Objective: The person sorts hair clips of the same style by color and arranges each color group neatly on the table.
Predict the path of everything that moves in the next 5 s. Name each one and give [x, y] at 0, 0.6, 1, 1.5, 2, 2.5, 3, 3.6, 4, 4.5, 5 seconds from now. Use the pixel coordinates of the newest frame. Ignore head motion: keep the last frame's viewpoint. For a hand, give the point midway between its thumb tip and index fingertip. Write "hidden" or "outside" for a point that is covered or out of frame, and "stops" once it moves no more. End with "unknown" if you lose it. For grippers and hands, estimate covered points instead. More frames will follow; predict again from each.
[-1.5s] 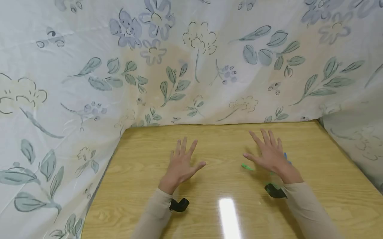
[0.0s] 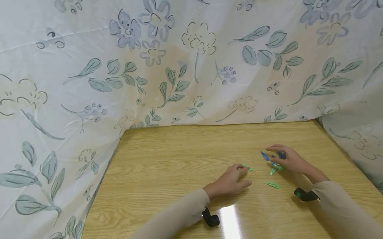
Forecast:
green hair clip: [247, 167] [247, 167] [247, 168] [247, 167] [248, 167] [248, 168] [249, 166] [251, 164] [248, 163] [237, 159] [222, 157]
left hand: [253, 175] [254, 176] [253, 169] [251, 166] [252, 168] [254, 169] [254, 167] [254, 166] [254, 162] [242, 158] [229, 157]
right hand: [270, 155] [276, 160] [280, 164] stops

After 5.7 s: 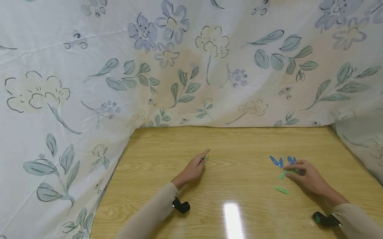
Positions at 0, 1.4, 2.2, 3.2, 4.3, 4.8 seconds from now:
green hair clip: [205, 159] [188, 162] stops
left hand: [208, 154] [190, 163] [189, 159] [190, 163] stops
right hand: [288, 172] [288, 172] [288, 172] [289, 172] [288, 172] [283, 182]

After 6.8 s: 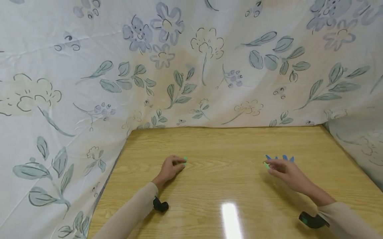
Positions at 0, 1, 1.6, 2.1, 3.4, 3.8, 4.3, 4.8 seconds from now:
green hair clip: [267, 166] [249, 156] [233, 157] [226, 157] [193, 160] [191, 161] stops
right hand: [268, 166] [249, 155] [234, 155] [225, 154] [192, 160] [189, 161] stops

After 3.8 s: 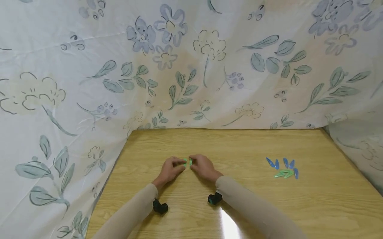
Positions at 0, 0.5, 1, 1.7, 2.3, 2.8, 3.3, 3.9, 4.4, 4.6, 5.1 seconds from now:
right hand: [190, 162] [189, 164] [189, 165] [189, 164] [200, 163] [219, 166] [232, 166] [249, 162] [268, 163] [275, 164] [290, 169]

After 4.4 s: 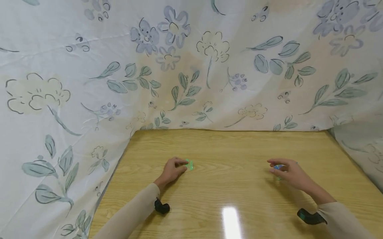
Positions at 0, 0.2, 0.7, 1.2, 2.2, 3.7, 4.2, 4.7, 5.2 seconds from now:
green hair clip: [291, 177] [291, 177] [291, 177] [291, 177] [289, 174] [292, 176] [294, 175] [280, 168] [253, 164]
right hand: [271, 165] [278, 167] [294, 171] [296, 178] [289, 173] [297, 175] [296, 173] [281, 167] [255, 163]

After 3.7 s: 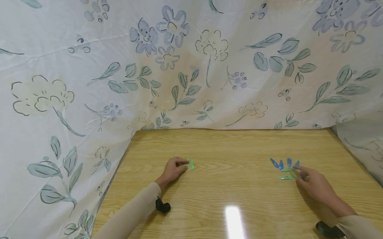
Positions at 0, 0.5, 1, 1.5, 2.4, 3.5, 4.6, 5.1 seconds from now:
green hair clip: [293, 174] [295, 172] [281, 166] [254, 163] [218, 164] [196, 161] stops
right hand: [298, 172] [297, 171] [282, 165] [256, 162] [220, 163] [197, 162] stops

